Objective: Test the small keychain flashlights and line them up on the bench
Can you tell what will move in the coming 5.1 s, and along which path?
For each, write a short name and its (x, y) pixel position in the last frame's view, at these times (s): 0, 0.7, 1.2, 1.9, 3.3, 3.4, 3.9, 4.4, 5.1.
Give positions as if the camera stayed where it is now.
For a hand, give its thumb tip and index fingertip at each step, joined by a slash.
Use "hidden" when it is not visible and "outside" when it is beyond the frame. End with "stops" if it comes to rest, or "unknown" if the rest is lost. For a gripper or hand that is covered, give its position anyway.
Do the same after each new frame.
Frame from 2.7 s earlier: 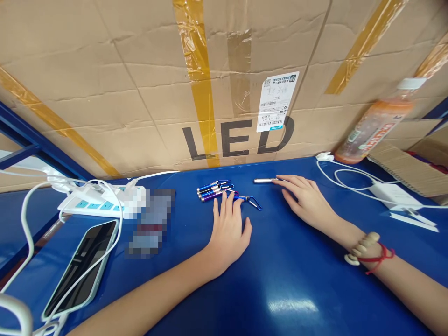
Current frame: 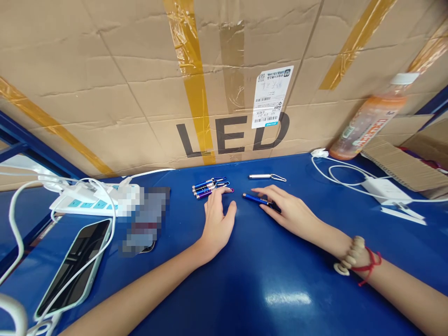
blue keychain flashlight: (257, 200) (266, 196) (265, 193) (262, 184) (261, 180) stops
purple keychain flashlight: (207, 194) (224, 194) (240, 205) (254, 213) (255, 212) (255, 211) (256, 215) stops
left hand: (231, 202)/(233, 192) (237, 211)/(239, 199) (236, 210)/(243, 204) (248, 214)/(251, 212) (253, 214)/(253, 212) (251, 214)/(251, 209) (236, 201)/(244, 197) (236, 203)/(246, 200) (238, 202)/(247, 201)
right hand: (262, 203)/(252, 191) (265, 199)/(254, 193) (269, 194)/(273, 195) (275, 189)/(270, 189) (254, 215)/(246, 214) (253, 214)/(247, 214) (250, 218)/(246, 216) (253, 214)/(247, 212) (250, 220)/(248, 217)

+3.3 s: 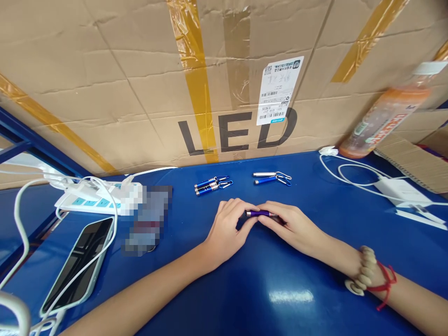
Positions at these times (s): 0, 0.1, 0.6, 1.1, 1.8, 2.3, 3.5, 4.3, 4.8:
left hand: (257, 216)/(258, 214) (256, 216)/(256, 210) (240, 203)/(248, 198) (240, 204)/(250, 201) (241, 204)/(251, 202) stops

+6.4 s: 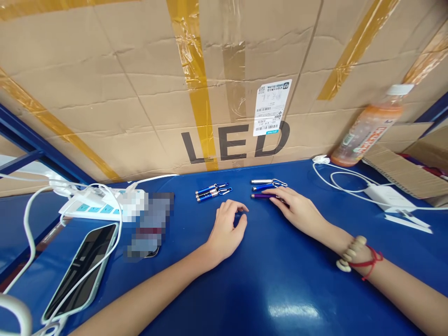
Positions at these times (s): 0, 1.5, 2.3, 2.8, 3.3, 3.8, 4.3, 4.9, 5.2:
blue keychain flashlight: (208, 197) (221, 197) (232, 202) (238, 204) (247, 210) (255, 218) (255, 215) (257, 222) (260, 219)
left hand: (243, 214)/(248, 214) (233, 210)/(229, 196) (231, 209)/(232, 200) (240, 213)/(242, 211) (240, 208)/(246, 207) (251, 218)/(253, 218) (247, 217)/(250, 217) (252, 222)/(254, 222) (253, 225)/(256, 219)
right hand: (271, 198)/(263, 194) (271, 202)/(265, 205) (265, 210)/(258, 215) (264, 213)/(256, 216) (258, 220)/(252, 203) (256, 223)/(254, 204) (257, 221)/(261, 194) (255, 226)/(252, 223) (256, 224)/(252, 219)

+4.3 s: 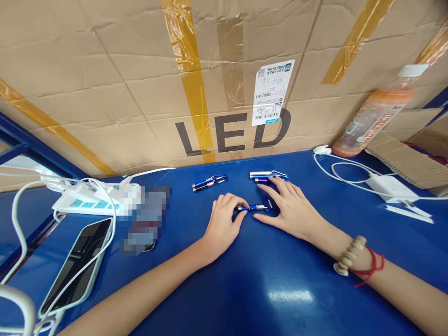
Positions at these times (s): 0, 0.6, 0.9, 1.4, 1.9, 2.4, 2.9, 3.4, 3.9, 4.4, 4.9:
blue keychain flashlight: (253, 208) (254, 214) (257, 212) (258, 213) (257, 214) (258, 214) (257, 215) (259, 216) (260, 217) (257, 215) (257, 215)
left hand: (245, 210)/(248, 210) (250, 215)/(251, 215) (251, 218)/(254, 212) (236, 197)/(242, 194) (234, 197)/(242, 196) (235, 197)/(243, 198) stops
right hand: (255, 214)/(259, 186) (253, 219)/(250, 216) (253, 217)/(250, 212) (252, 216)/(246, 211) (253, 217)/(247, 213) (253, 216)/(248, 213) (253, 218)/(248, 215) (253, 219)/(248, 214) (253, 220)/(249, 217) (254, 217)/(247, 211) (253, 218)/(247, 213)

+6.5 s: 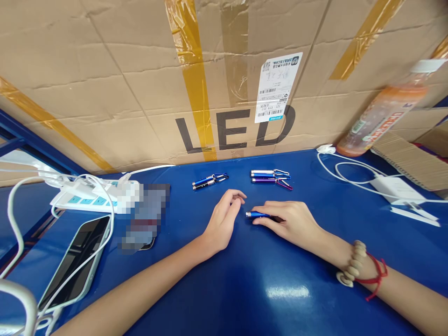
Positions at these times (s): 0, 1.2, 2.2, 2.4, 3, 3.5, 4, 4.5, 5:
blue keychain flashlight: (258, 215) (263, 190) stops
black keychain flashlight: (204, 185) (204, 185) (203, 186) (204, 186) (209, 187) (220, 190) (243, 204) (251, 206) (254, 209)
left hand: (238, 197)/(245, 199) (232, 206)/(231, 191) (236, 205)/(231, 185) (232, 201)/(222, 183) (233, 202)/(223, 184) (225, 201)/(227, 191) (243, 204)/(246, 201) (249, 209)/(247, 203) (249, 208)/(246, 213)
right hand: (254, 219)/(250, 213) (274, 192)/(268, 194) (271, 195)/(264, 193) (271, 195)/(265, 193) (269, 194)/(263, 195) (267, 196)/(260, 197) (259, 208)/(252, 197) (258, 207)/(253, 203) (257, 214)/(247, 204)

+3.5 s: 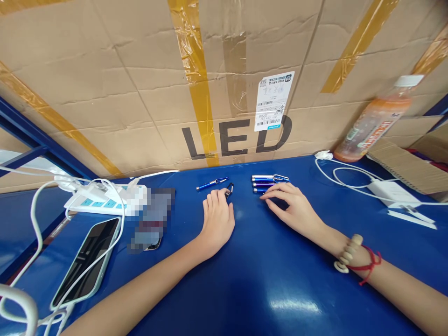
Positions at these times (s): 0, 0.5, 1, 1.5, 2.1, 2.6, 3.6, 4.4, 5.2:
black keychain flashlight: (223, 193) (245, 206) (252, 207) (255, 210) (260, 214) (260, 213) (262, 215) (260, 215) (261, 219)
left hand: (228, 203)/(229, 194) (244, 207)/(247, 204) (250, 211)/(249, 205) (250, 209)/(247, 215) (241, 203)/(246, 204) (242, 205)/(248, 205) (245, 206)/(250, 213) (245, 207)/(250, 214) (239, 200)/(244, 209)
right hand: (267, 199)/(261, 200) (259, 210)/(253, 199) (259, 209)/(254, 205) (258, 215)/(249, 206) (255, 217)/(254, 218) (255, 217)/(253, 216) (254, 220)/(250, 215) (254, 219)/(250, 214) (255, 223)/(249, 219)

